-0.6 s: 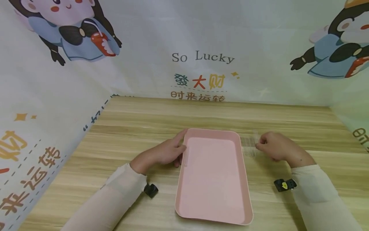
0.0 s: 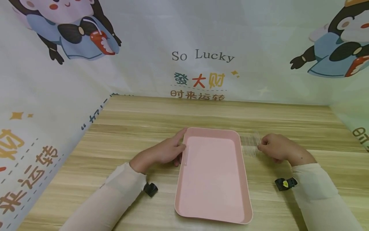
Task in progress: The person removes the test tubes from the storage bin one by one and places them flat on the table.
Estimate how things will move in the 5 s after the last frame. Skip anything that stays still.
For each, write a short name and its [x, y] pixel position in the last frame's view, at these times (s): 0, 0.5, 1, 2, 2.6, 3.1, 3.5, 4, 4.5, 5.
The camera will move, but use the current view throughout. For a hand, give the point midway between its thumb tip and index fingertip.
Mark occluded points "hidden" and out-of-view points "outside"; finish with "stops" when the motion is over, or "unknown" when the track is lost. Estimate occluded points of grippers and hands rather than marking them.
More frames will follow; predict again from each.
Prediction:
right hand: [251, 148] [252, 148] [253, 149] [253, 150] [253, 150] [253, 146] [251, 145] [245, 144] [236, 143] [229, 144]

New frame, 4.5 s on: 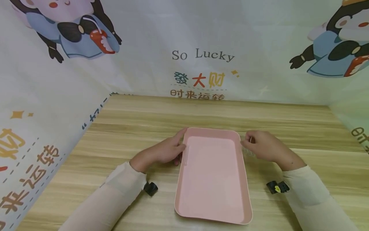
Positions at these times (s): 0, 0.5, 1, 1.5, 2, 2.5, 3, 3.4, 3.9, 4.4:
right hand: [236, 143] [228, 143] [225, 145] [223, 147] [217, 145] [210, 146] [205, 144] [199, 145] [196, 148] [194, 152]

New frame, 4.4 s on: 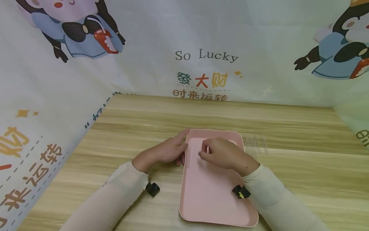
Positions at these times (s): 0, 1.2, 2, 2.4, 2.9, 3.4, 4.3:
right hand: [197, 152] [192, 160] [191, 157] [189, 157] [188, 157] [190, 159] [195, 159]

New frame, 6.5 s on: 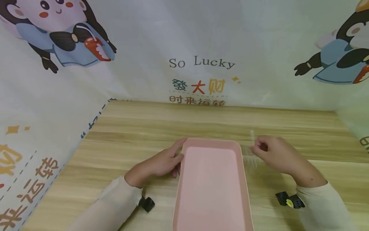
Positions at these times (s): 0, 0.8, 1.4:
clear plastic test tube: [253, 139] [271, 145] [271, 149]
right hand: [246, 148] [259, 153] [260, 157]

